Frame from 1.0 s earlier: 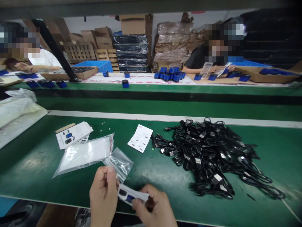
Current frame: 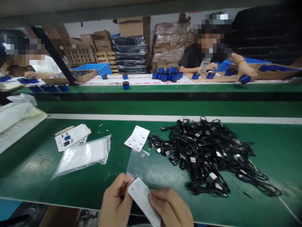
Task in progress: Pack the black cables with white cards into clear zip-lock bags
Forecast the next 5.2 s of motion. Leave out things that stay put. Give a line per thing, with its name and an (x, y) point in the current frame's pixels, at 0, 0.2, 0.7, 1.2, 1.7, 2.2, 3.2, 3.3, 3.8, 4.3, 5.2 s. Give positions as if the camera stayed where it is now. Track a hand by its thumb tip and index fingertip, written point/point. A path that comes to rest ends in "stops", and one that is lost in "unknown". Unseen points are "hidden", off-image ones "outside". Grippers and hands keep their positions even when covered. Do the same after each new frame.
small clear zip-lock bag: (137, 165) (137, 166) (142, 165) (132, 165) (130, 173) (129, 184) (130, 178) (131, 176) (132, 175) (138, 180) (144, 201)
white instruction card: (145, 195) (148, 195) (148, 192) (146, 188) (142, 187) (128, 183) (128, 173) (128, 173) (127, 171) (136, 177) (144, 206)
coiled black USB cable: hidden hidden hidden hidden hidden hidden (154, 152) (148, 185) (145, 188) (141, 185) (142, 207)
left hand: (134, 181)/(134, 193) (136, 186)/(137, 198) (139, 188)/(143, 194) (139, 189)/(143, 194) (138, 193)/(144, 200) (138, 197)/(145, 208) (142, 178)/(139, 191) (140, 179)/(140, 189) (137, 186)/(141, 190) (139, 196)/(143, 206) (135, 181)/(136, 188)

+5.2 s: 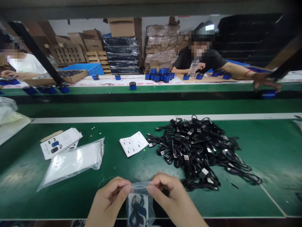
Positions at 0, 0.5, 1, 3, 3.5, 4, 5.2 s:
small clear zip-lock bag: (140, 204) (144, 206) (145, 208) (136, 214) hidden hidden hidden
white instruction card: (140, 209) (143, 211) (144, 213) (136, 217) hidden hidden hidden
coiled black USB cable: (138, 211) (142, 212) (143, 214) (136, 220) hidden hidden hidden
large clear zip bag with red seal: (74, 162) (74, 162) (74, 162) (74, 162) (74, 162) (74, 162) (68, 165)
left hand: (131, 184)/(132, 192) (133, 190)/(132, 201) (134, 192)/(132, 205) (127, 199)/(132, 209) unknown

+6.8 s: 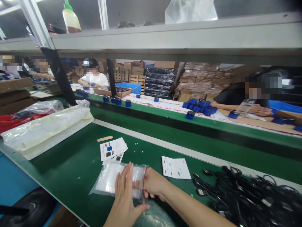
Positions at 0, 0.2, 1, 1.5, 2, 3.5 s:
large clear zip bag with red seal: (119, 180) (120, 181) (119, 181) (122, 179) (122, 180) outside
stack of small clear zip-lock bags: (121, 179) (123, 180) (160, 187) (187, 219) (189, 223) (226, 225)
left hand: (139, 199)/(132, 166) (138, 192)/(134, 167) (134, 189)/(134, 169) (124, 184)/(133, 172) (125, 185)/(133, 174) outside/(166, 208)
right hand: (131, 182)/(136, 190) (134, 182)/(137, 188) (169, 192)/(169, 189) (194, 224)/(198, 226) (204, 225)/(204, 202) outside

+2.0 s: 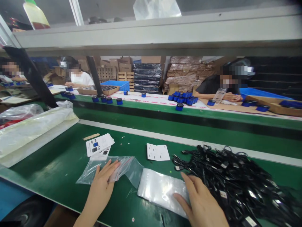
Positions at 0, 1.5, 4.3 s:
large clear zip bag with red seal: (109, 171) (148, 198) hidden
stack of small clear zip-lock bags: (163, 191) (172, 183) (172, 183)
left hand: (111, 173)/(120, 163) (144, 191)/(139, 180) (198, 189)/(195, 191)
right hand: (176, 191)/(177, 175) (157, 189)/(156, 193) (194, 200)/(188, 196)

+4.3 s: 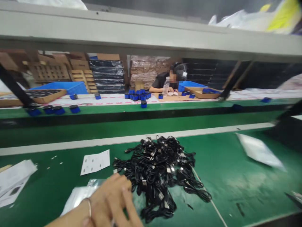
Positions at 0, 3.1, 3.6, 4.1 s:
small clear zip-lock bag: hidden (80, 221) (54, 207) (29, 194)
white instruction card: hidden (87, 164) (91, 161) (94, 166)
right hand: (100, 212)/(96, 210) (81, 225)/outside (73, 171)/(89, 152) (82, 178)/(90, 171)

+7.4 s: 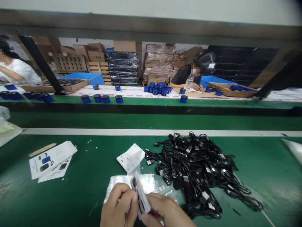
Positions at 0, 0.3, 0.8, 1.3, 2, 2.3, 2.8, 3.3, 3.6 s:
stack of small clear zip-lock bags: (134, 189) (134, 189) (134, 189) (142, 195) (136, 195) (126, 194) stops
small clear zip-lock bag: (135, 177) (132, 187) (128, 174) (119, 172) (142, 165) (133, 170) (137, 169) (147, 171) (150, 175)
white instruction card: (141, 195) (131, 187) (127, 172) (119, 171) (145, 162) (137, 166) (140, 166) (148, 169) (151, 169)
coiled black USB cable: hidden hidden hidden hidden hidden (162, 142) (147, 186) (156, 200) (149, 193)
right hand: (145, 213)/(138, 219) (147, 192)/(148, 187) unknown

